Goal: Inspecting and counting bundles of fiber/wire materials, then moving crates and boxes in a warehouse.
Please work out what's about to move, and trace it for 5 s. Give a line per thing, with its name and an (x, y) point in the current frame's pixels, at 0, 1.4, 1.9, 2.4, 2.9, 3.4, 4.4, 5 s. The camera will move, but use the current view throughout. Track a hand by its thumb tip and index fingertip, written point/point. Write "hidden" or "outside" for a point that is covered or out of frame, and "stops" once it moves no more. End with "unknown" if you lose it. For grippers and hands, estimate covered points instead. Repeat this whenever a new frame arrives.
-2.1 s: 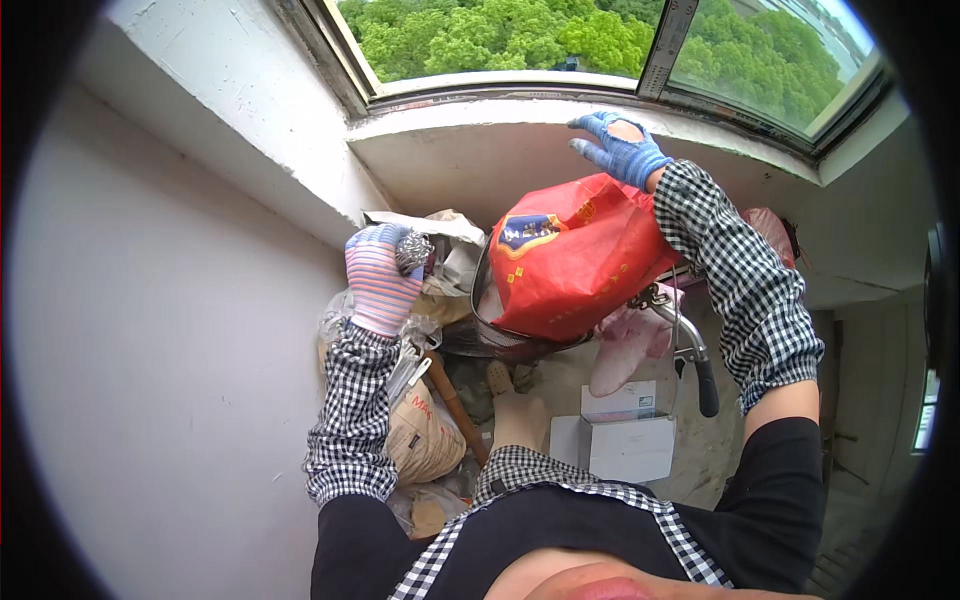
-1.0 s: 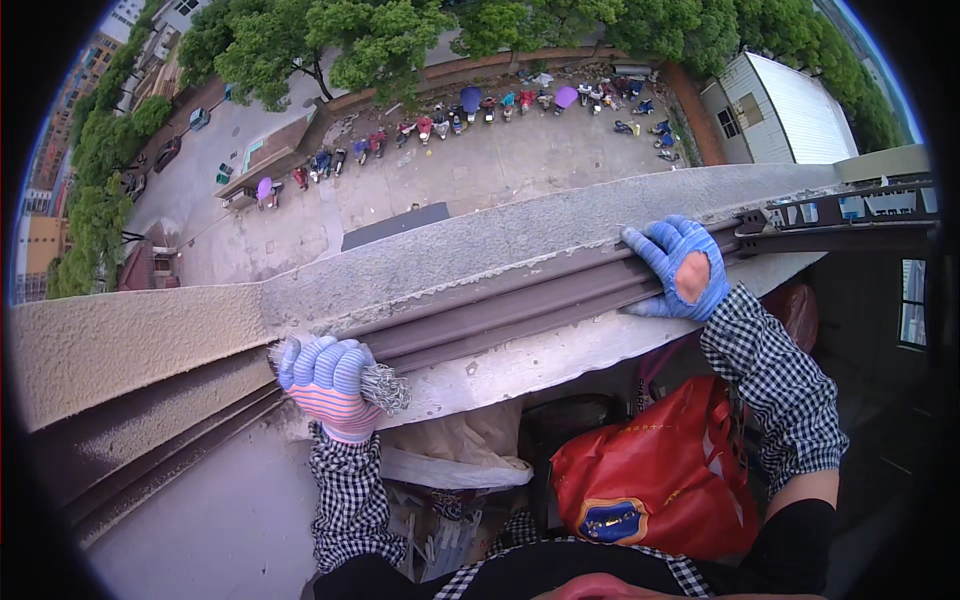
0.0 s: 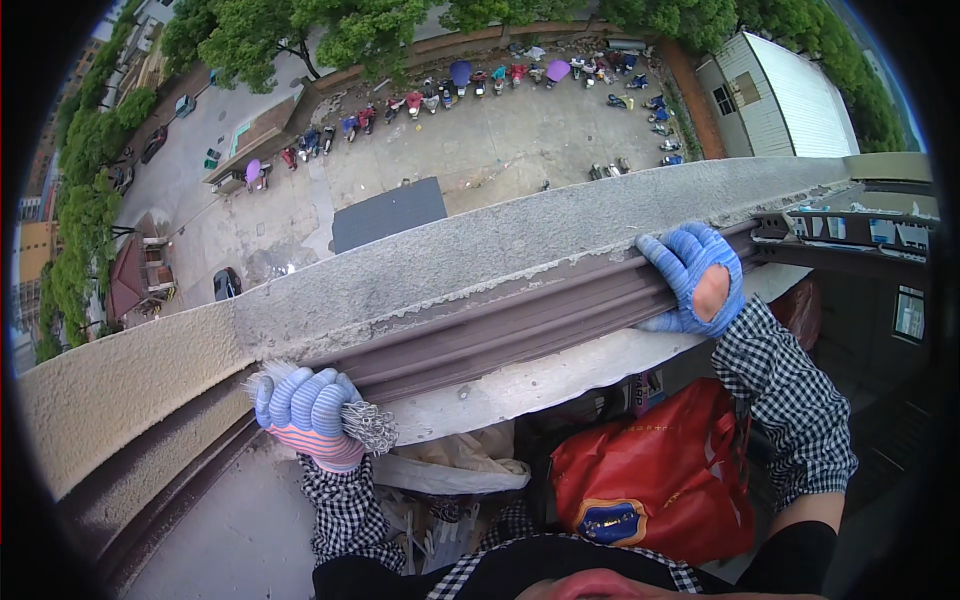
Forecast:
bundle of thin wire brushes: (342, 415) (321, 392) (320, 389) (317, 388) (317, 387) (318, 388) (319, 384) (353, 329)
left hand: (338, 374)/(343, 389) (319, 347)/(326, 366) (319, 343)/(321, 360) (311, 342)/(318, 357) (318, 340)/(319, 358) (316, 340)/(319, 357) (313, 344)/(316, 356) (360, 323)/(350, 320)
right hand: (649, 319)/(649, 236) (654, 293)/(645, 207) (653, 287)/(643, 197) (651, 284)/(642, 200) (649, 283)/(643, 199) (647, 284)/(643, 200) (642, 276)/(641, 196) (659, 253)/(683, 225)

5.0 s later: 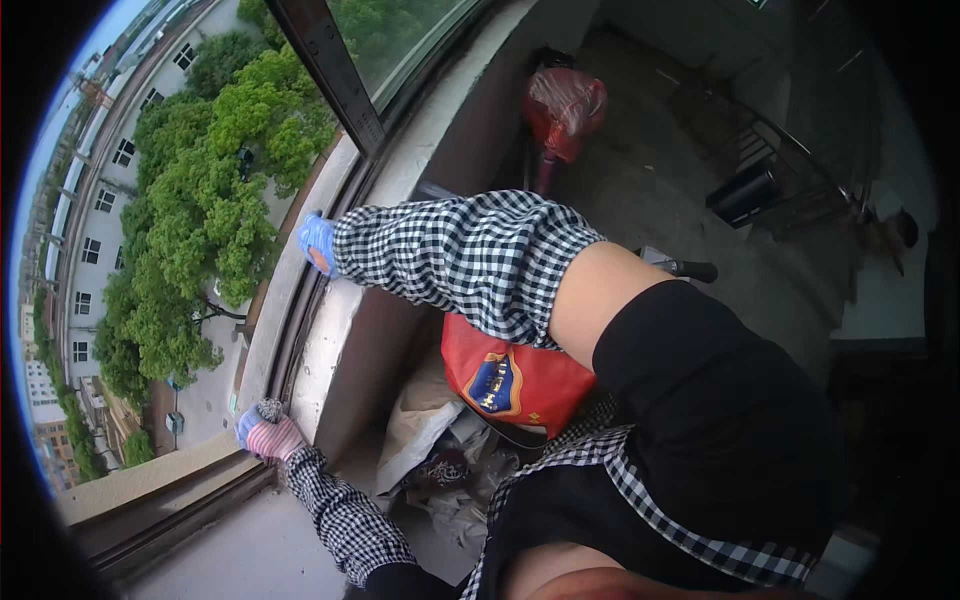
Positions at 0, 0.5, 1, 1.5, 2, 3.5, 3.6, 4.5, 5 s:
bundle of thin wire brushes: (267, 411) (568, 383) (827, 297) (859, 287) (877, 293) (897, 378) (897, 378) (893, 425) (888, 447)
left hand: (268, 407)/(261, 408) (372, 349)/(366, 348) (822, 311)/(824, 308) (860, 303)/(860, 296) (879, 303)/(877, 296) (902, 376)/(902, 379) (902, 377)/(902, 379) (895, 425)/(894, 428) (890, 448)/(889, 450)
right hand: (327, 269)/(325, 246) (768, 447)/(754, 427) (826, 335)/(821, 286) (847, 294)/(854, 282) (875, 289)/(875, 290) (892, 373)/(892, 374) (893, 375)/(893, 376) (891, 422)/(890, 425) (887, 446)/(885, 447)

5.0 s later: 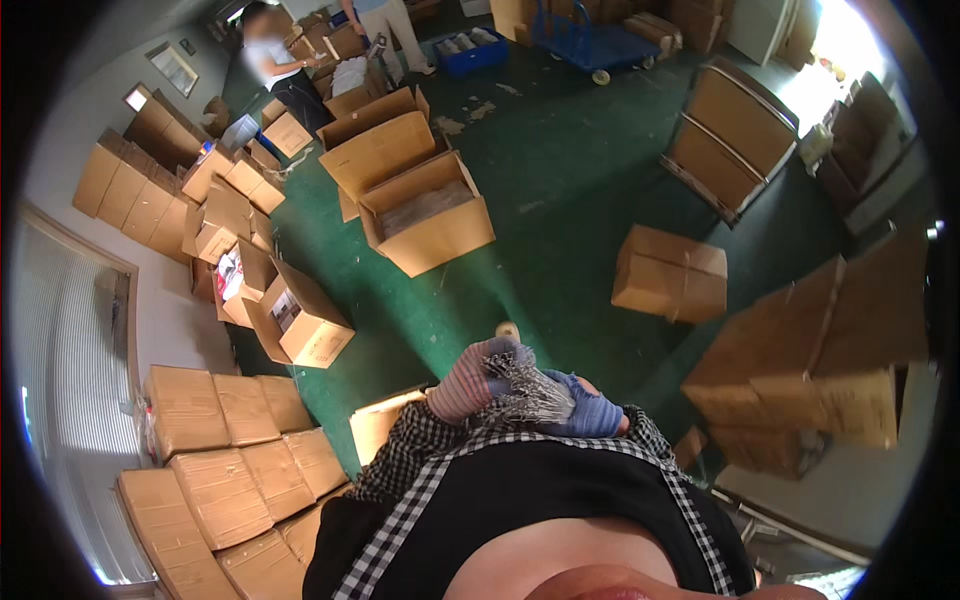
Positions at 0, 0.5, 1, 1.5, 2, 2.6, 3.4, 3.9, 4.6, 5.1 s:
bundle of thin wire brushes: (525, 390) (525, 167) (530, 54) (505, 22) (470, 13) (430, 1) (368, 19) (374, 36) stops
left hand: (525, 385)/(528, 366) (520, 140)/(512, 136) (512, 43)/(515, 41) (500, 15)/(497, 14) (460, 2)/(459, 2) outside/(418, 1) (370, 9)/(371, 11) (369, 39)/(367, 39) (370, 24)/(373, 28) (371, 23)/(372, 26)
right hand: (538, 424)/(529, 389) (528, 200)/(523, 183) (534, 78)/(522, 75) (502, 36)/(495, 35) (474, 27)/(468, 28) (438, 5)/(427, 7) (380, 22)/(370, 24) (349, 32)/(345, 43) (347, 25)/(338, 36) (348, 34)/(346, 45)

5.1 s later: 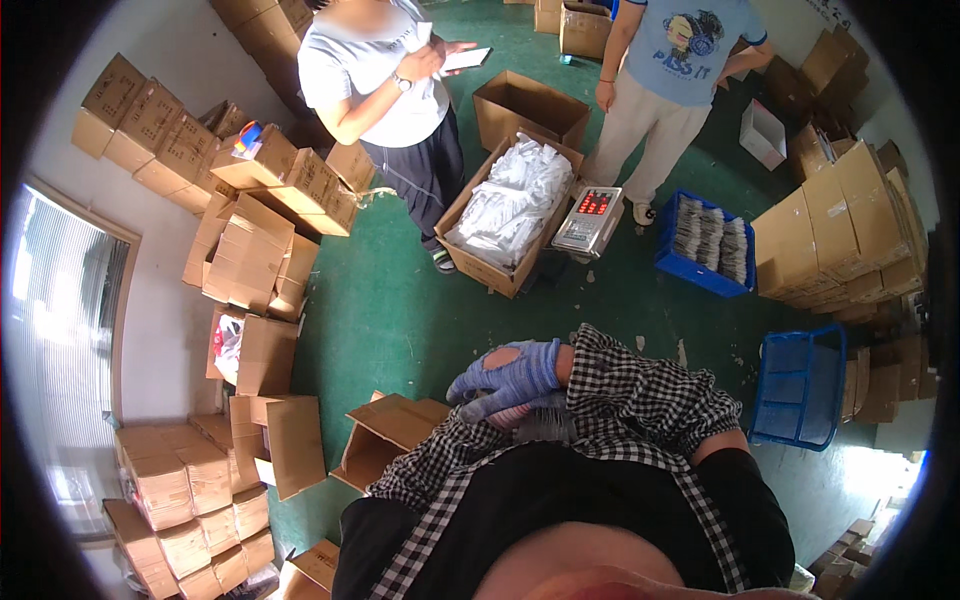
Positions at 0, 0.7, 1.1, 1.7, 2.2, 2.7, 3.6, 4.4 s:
bundle of thin wire brushes: (543, 423) (540, 354) (549, 348) (566, 344) (565, 357) (560, 381) (554, 353) (562, 367)
left hand: (571, 380)/(574, 356) (560, 322)/(558, 317) (578, 331)/(574, 325) (570, 366)/(560, 318) (565, 366)/(561, 334) (568, 375)/(561, 329) (563, 347)/(544, 308) (590, 377)/(601, 358)
right hand: (473, 411)/(460, 391) (561, 400)/(518, 333) (540, 399)/(521, 354) (543, 373)/(537, 341) (550, 383)/(558, 352) (557, 384)/(564, 349) (562, 364)/(573, 333) (560, 430)/(530, 383)

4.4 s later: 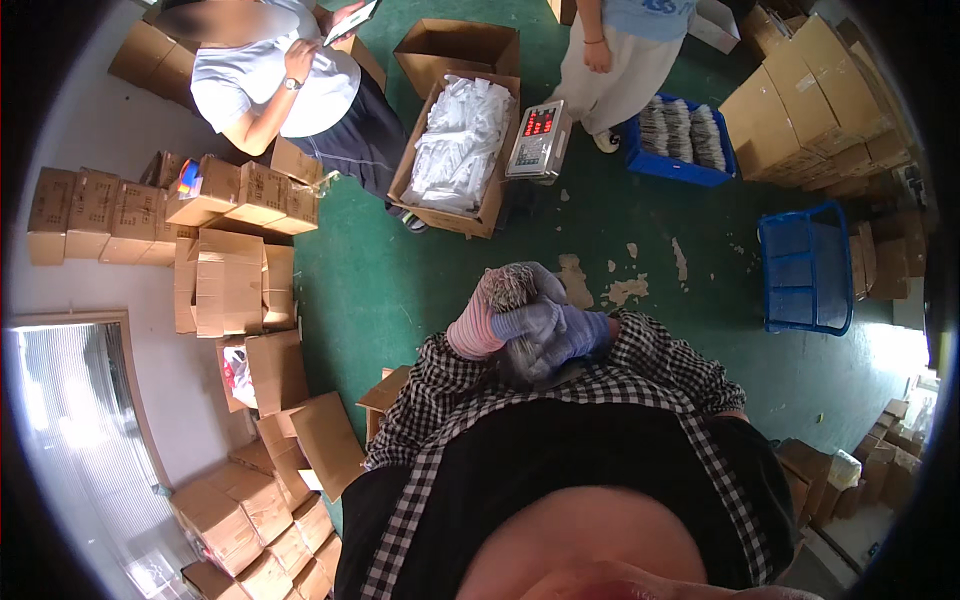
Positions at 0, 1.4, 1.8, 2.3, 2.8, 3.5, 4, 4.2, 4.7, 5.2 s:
bundle of thin wire brushes: (519, 312) (553, 347) (586, 218) (662, 85) (641, 13) outside outside outside outside outside
left hand: (545, 319)/(556, 294) (584, 315)/(590, 289) (611, 211)/(609, 199) (675, 71)/(664, 61) (652, 2)/outside outside outside outside outside outside
right hand: (539, 376)/(495, 335) (485, 309)/(464, 288) (610, 172)/(574, 115) (672, 119)/(644, 82) (645, 38)/(629, 37) outside outside outside outside outside

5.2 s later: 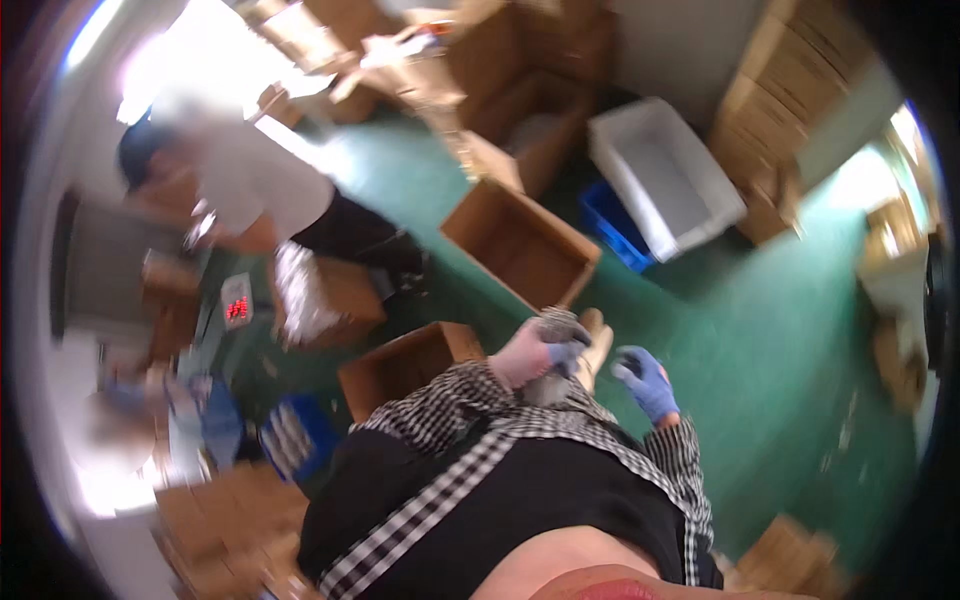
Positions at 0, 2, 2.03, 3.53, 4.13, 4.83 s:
bundle of thin wire brushes: (552, 357) (788, 390) (788, 390) (596, 564) (515, 588) hidden
large white plastic crate: (663, 177) (657, 175) (656, 175) (542, 319) (386, 535) (311, 564)
left hand: (583, 348)/(588, 341) (777, 376)/(772, 381) (777, 376)/(772, 381) (576, 561)/(570, 562) (497, 590)/(494, 586) (373, 584)/(375, 577)
right hand: (617, 371)/(625, 351) (705, 226)/(704, 227) (705, 226)/(703, 227) (538, 230)/(519, 229) (309, 539)/(319, 531) (266, 551)/(266, 543)

